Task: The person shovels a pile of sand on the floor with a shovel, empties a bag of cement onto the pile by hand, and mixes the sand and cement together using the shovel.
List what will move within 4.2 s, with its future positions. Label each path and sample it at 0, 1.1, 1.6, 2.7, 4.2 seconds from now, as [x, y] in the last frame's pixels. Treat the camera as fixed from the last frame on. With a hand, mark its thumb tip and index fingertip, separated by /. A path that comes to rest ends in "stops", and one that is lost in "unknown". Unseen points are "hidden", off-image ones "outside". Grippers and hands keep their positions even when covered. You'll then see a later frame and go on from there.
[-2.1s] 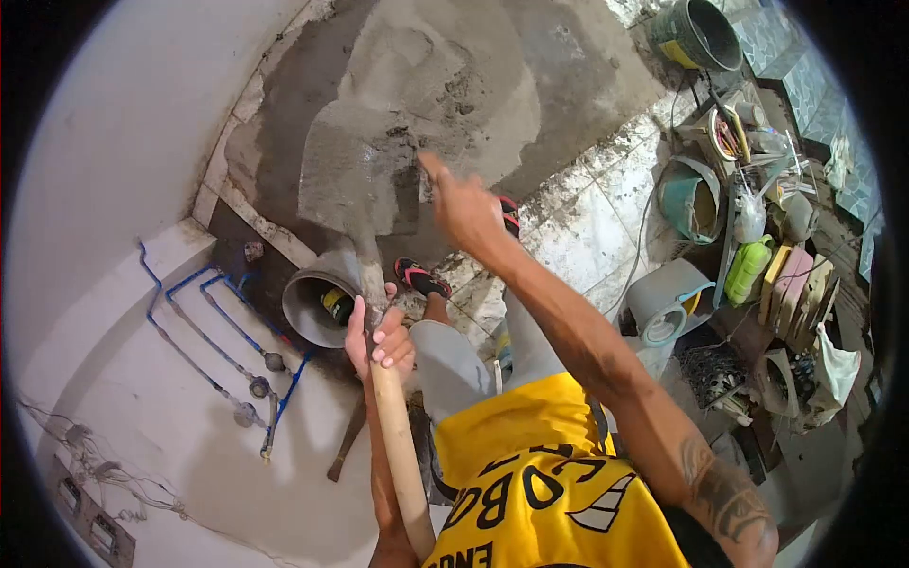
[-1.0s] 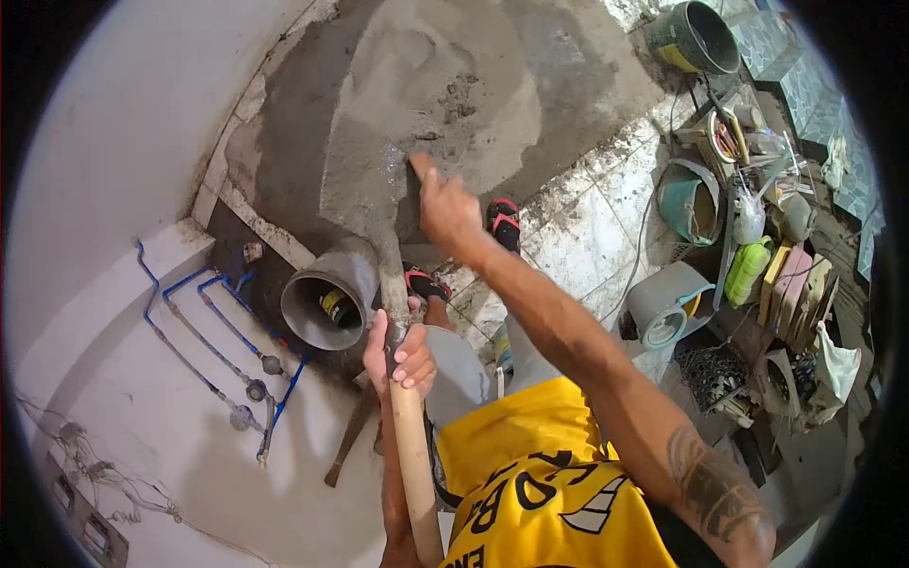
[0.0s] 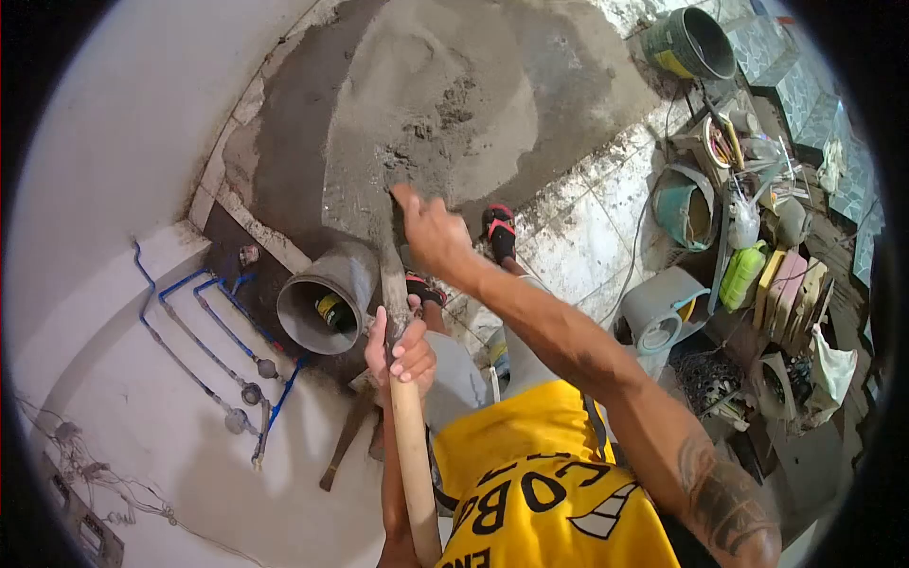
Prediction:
wooden-shafted shovel with black D-grip: [403, 369] [396, 366] [398, 364] [397, 362] [414, 443]
small trowel with wooden handle: [395, 187] [374, 180] [374, 217] [393, 139] [301, 401]
left hand: [379, 312]/[417, 299] [376, 307]/[410, 297] [381, 303]/[410, 296] [380, 315]/[410, 305] [393, 426]/[398, 421]
right hand: [420, 222]/[423, 193] [390, 201]/[387, 175] [403, 241]/[398, 222] [421, 152]/[425, 134] [300, 406]/[302, 394]

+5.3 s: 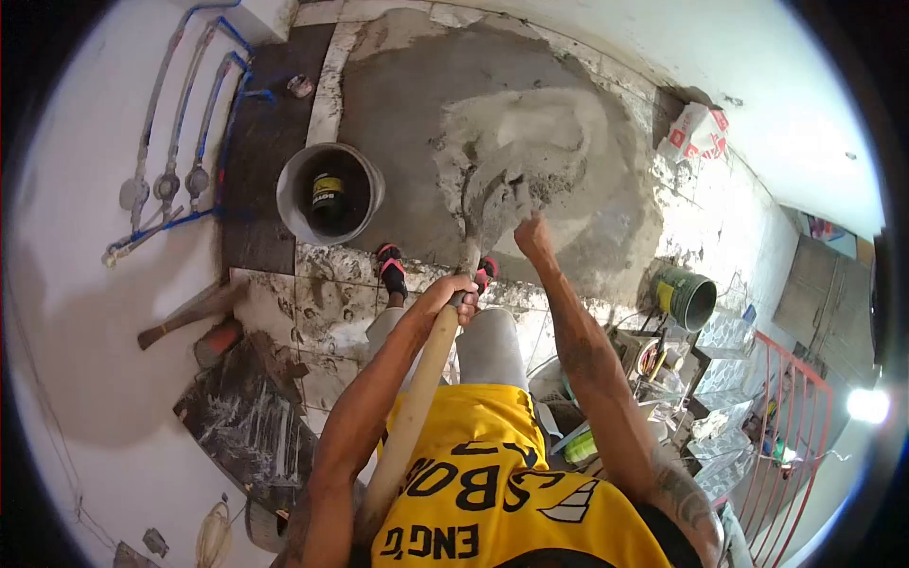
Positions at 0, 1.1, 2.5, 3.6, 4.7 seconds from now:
wooden-shafted shovel with black D-grip: [450, 315] [331, 373] [701, 238] [658, 240] [718, 243]
small trowel with wooden handle: [523, 202] [210, 377] hidden hidden hidden
left hand: [474, 285]/[482, 281] [351, 321]/[354, 333] [622, 129]/[612, 134] [609, 213]/[600, 222] [689, 237]/[681, 242]
right hand: [523, 219]/[523, 213] [215, 380]/[218, 365] [673, 385]/[668, 381] [721, 333]/[712, 332] [763, 308]/[757, 310]

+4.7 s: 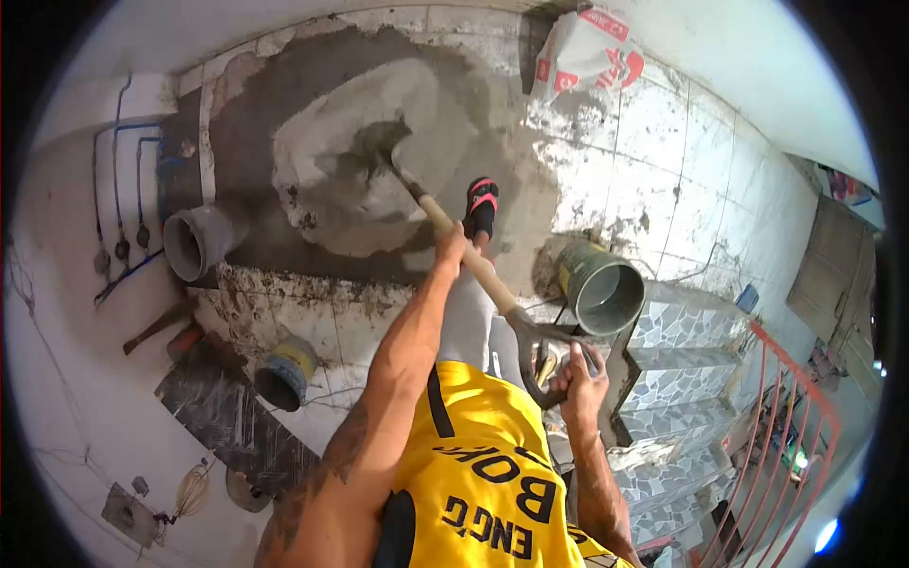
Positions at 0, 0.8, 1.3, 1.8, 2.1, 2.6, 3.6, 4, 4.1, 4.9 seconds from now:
wooden-shafted shovel with black D-grip: [447, 230] [480, 205] [542, 44] outside outside outside outside outside stops
red and white cement bag: [587, 55] [587, 55] [587, 55] [587, 55] [587, 55] [581, 52] [596, 47] [562, 61] [547, 73] [441, 174]
left hand: [458, 220]/[459, 227] [487, 195]/[495, 204] [551, 40]/[553, 47] outside outside outside [635, 121]/[615, 130] [601, 123]/[547, 120] [583, 127]/[527, 122] [446, 217]/[439, 214]
right hand: [578, 348]/[577, 345] [675, 221]/[673, 218] [786, 103]/[748, 14] unknown

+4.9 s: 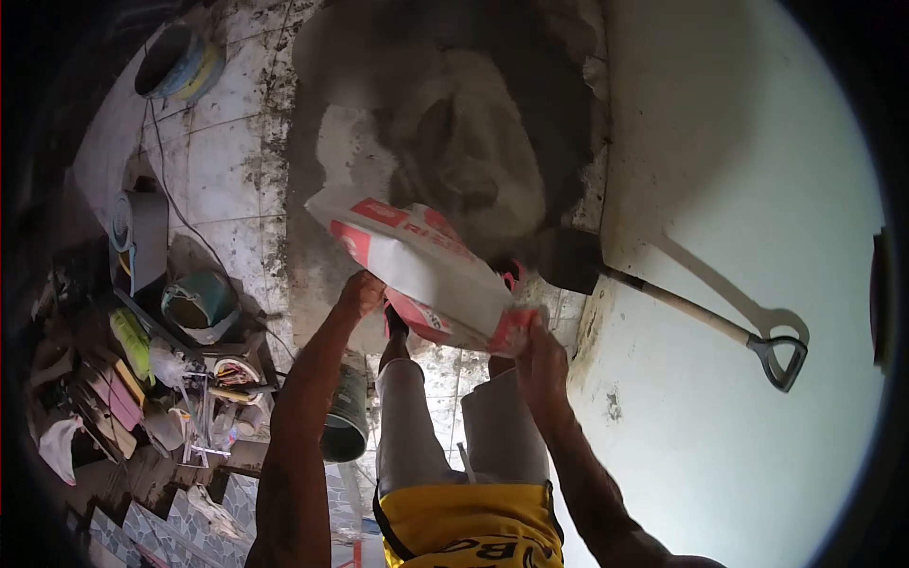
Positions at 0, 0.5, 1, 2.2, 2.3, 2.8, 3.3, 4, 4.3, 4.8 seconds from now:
red and white cement bag: [430, 275] [462, 188] [457, 187] [461, 202] [450, 197] [441, 184] [442, 188] [443, 193] [446, 197] [455, 191]
left hand: [384, 289]/[385, 277] [439, 221]/[437, 223] [438, 221]/[438, 221] [387, 229]/[396, 231] [388, 231]/[398, 237] [387, 230]/[382, 244] [397, 203]/[403, 217] [404, 222]/[405, 225] [411, 230]/[408, 233] [398, 202]/[399, 216]
right hand: [533, 326]/[515, 327] [518, 137]/[512, 127] [493, 259]/[497, 247] [510, 239]/[500, 240] [512, 224]/[501, 233] [501, 199]/[502, 223] [496, 195]/[489, 211] [490, 214]/[491, 220] [497, 216]/[504, 230] [510, 179]/[520, 201]

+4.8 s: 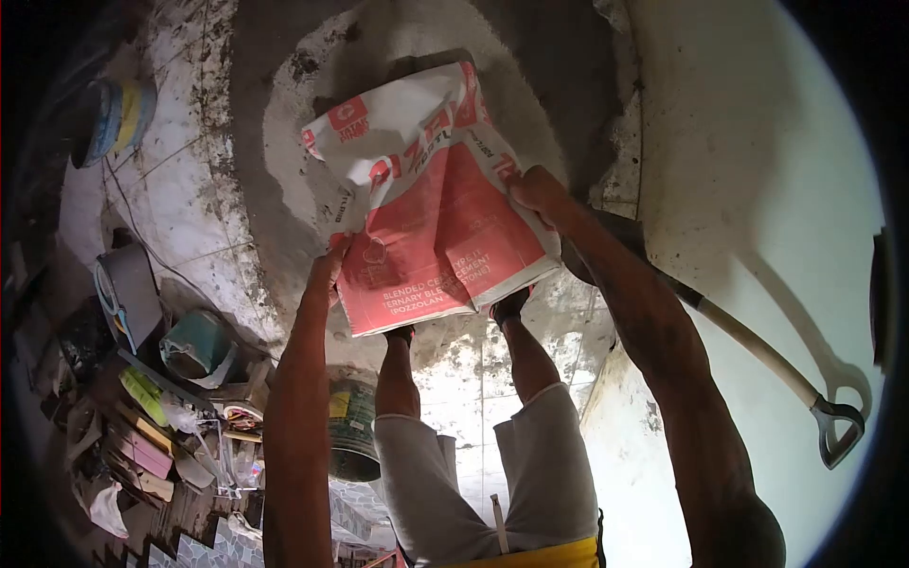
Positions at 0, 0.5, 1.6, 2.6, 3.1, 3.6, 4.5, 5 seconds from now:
red and white cement bag: [426, 199] [423, 205] [414, 179] [412, 178] [412, 179] [432, 191] [426, 187] [431, 200]
left hand: [348, 232]/[359, 244] [333, 239]/[341, 247] [364, 214]/[359, 230] [367, 207]/[374, 222] [378, 200]/[373, 206] [405, 243]/[400, 246] [402, 199]/[400, 192] [397, 216]/[401, 201]
right hand: [502, 173]/[523, 204] [523, 172]/[543, 210] [487, 178]/[505, 199] [441, 185]/[455, 182] [432, 197]/[433, 190] [482, 237]/[484, 225] [465, 191]/[472, 192] [438, 229]/[437, 223]

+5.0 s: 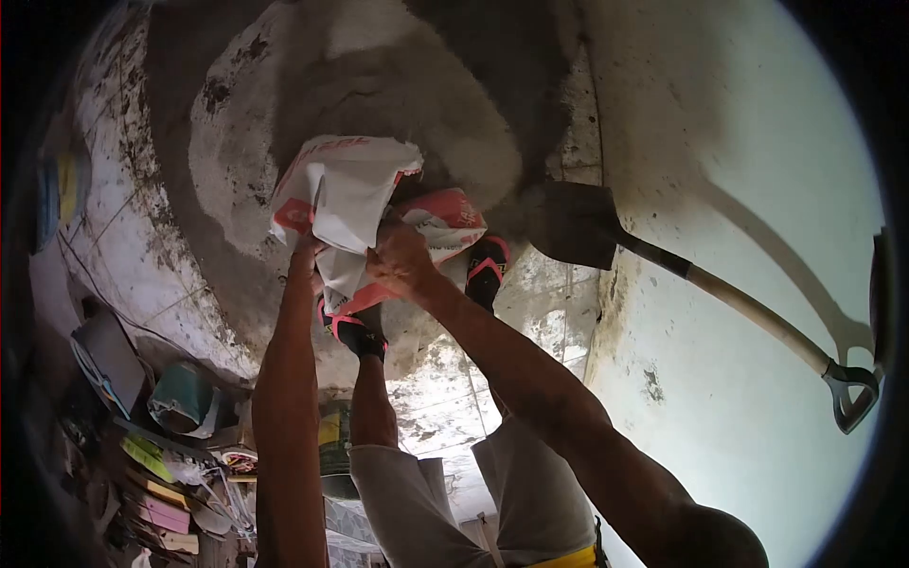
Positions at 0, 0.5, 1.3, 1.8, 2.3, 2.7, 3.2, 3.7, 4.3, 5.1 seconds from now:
red and white cement bag: [362, 213] [363, 215] [360, 229] [367, 235] [372, 247] [375, 231] [376, 233] [372, 305] [405, 399] [436, 431]
left hand: [331, 237]/[335, 218] [319, 261]/[310, 242] [295, 271]/[302, 260] [281, 277]/[299, 270] [290, 251]/[304, 244] [300, 251]/[319, 244] [310, 251]/[336, 251] [323, 383]/[317, 361] [322, 469]/[318, 448] [324, 481]/[305, 462]
right hand: [372, 248]/[369, 241] [420, 246]/[419, 226] [432, 193]/[433, 206] [441, 210]/[445, 213] [428, 223]/[423, 209] [416, 192]/[409, 186] [421, 169]/[409, 179] [480, 343]/[489, 313] [527, 426]/[517, 408] [554, 436]/[541, 433]

